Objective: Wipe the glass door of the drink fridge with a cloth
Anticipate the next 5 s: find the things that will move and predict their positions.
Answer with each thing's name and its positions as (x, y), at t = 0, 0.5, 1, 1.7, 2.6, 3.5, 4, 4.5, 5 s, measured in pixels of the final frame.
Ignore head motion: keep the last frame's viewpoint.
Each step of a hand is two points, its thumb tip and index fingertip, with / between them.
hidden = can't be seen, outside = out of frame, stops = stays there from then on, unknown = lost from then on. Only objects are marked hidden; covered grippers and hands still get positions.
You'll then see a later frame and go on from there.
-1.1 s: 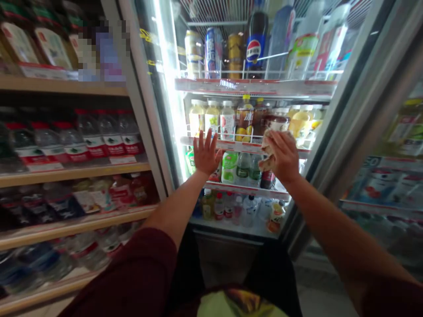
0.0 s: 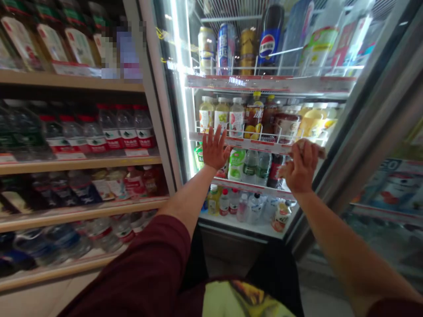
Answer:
beige patterned cloth: (299, 157) (313, 156) (308, 165) (312, 161) (291, 165) (265, 162) (261, 151) (266, 132) (257, 126)
right hand: (291, 163)/(293, 147) (303, 162)/(310, 145) (301, 167)/(306, 153) (305, 161)/(313, 146) (287, 164)/(292, 147) (263, 161)/(254, 146) (262, 155)/(250, 145) (262, 140)/(254, 123) (255, 130)/(248, 113)

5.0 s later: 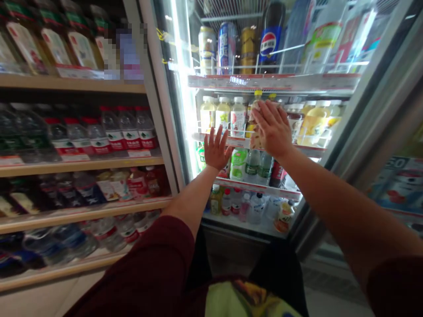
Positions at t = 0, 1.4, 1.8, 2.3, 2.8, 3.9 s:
beige patterned cloth: (259, 125) (262, 145) (267, 135) (264, 150) (260, 153) (247, 157)
left hand: (233, 147)/(227, 132) (232, 147)/(226, 131) (232, 147)/(226, 132) (232, 147)/(227, 131) (233, 147)/(227, 132) (242, 161)/(254, 153)
right hand: (257, 129)/(249, 113) (259, 148)/(248, 135) (264, 140)/(257, 126) (263, 149)/(252, 133) (258, 152)/(244, 141) (268, 155)/(263, 140)

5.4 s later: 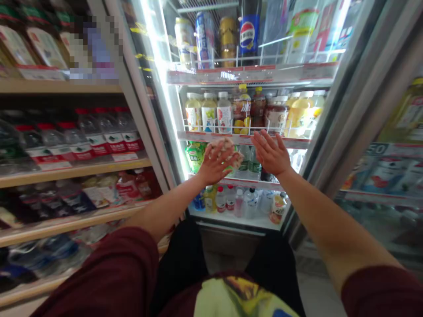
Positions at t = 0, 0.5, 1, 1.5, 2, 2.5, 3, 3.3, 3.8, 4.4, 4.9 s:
beige patterned cloth: (226, 155) (222, 163) (224, 163) (239, 166) (227, 161) (208, 159) (197, 156) (189, 143) (191, 156) (198, 141) (209, 142)
left hand: (230, 165)/(236, 152) (227, 173)/(232, 161) (226, 171)/(234, 161) (237, 175)/(247, 165) (230, 171)/(238, 160) (216, 169)/(216, 157) (210, 166)/(203, 152) (198, 152)/(189, 138) (200, 164)/(190, 151) (206, 152)/(196, 134) (214, 154)/(210, 137)
right hand: (256, 152)/(249, 137) (257, 155)/(252, 141) (258, 158)/(254, 143) (259, 159)/(254, 145) (282, 143)/(290, 124) (283, 143)/(288, 123) (284, 143)/(288, 122) (284, 143)/(286, 123) stops

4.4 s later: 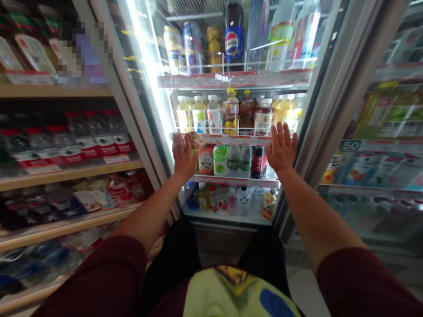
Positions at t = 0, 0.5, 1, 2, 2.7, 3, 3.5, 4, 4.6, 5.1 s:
beige patterned cloth: (190, 142) (200, 143) (193, 145) (206, 141) (205, 139) (204, 134) (205, 133) (207, 137) (203, 124) (215, 133)
left hand: (197, 152)/(187, 136) (206, 154)/(201, 137) (201, 153)/(192, 138) (207, 153)/(206, 135) (209, 153)/(207, 135) (205, 146)/(203, 127) (204, 143)/(204, 125) (206, 146)/(207, 130) (205, 135)/(200, 117) (214, 139)/(215, 122)

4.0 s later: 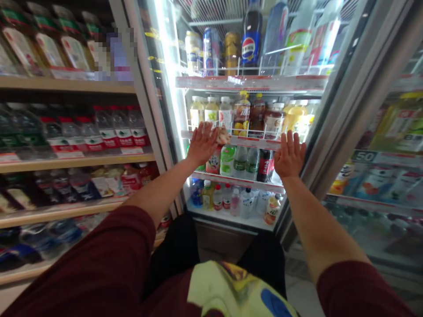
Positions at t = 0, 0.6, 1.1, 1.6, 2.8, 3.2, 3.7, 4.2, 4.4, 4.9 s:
beige patterned cloth: (217, 136) (214, 123) (225, 132) (219, 135) (233, 136) (244, 147) (246, 145) (264, 151) (271, 142) (271, 144)
left hand: (215, 144)/(218, 129) (215, 134)/(212, 117) (223, 139)/(226, 122) (217, 142)/(222, 128) (230, 144)/(234, 128) (241, 154)/(253, 143) (251, 149)/(249, 128) (213, 126)/(206, 111) stops
right hand: (278, 149)/(281, 134) (279, 150)/(281, 134) (279, 150)/(281, 134) (279, 150)/(281, 135) (279, 150)/(282, 135) (279, 151)/(282, 135) (249, 151)/(248, 134) (260, 154)/(259, 149) (270, 148)/(270, 144) (271, 149)/(267, 135)

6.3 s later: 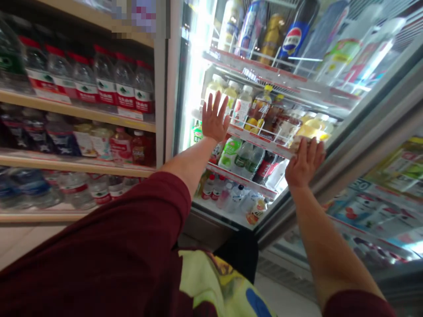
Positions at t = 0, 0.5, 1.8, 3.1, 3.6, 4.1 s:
beige patterned cloth: (302, 147) (303, 148) (320, 139) (279, 129) (276, 133) (291, 126)
right hand: (293, 156)/(302, 139) (295, 158)/(307, 141) (306, 150)/(326, 134) (274, 141)/(279, 121) (272, 145)/(277, 126) (285, 141)/(295, 119)

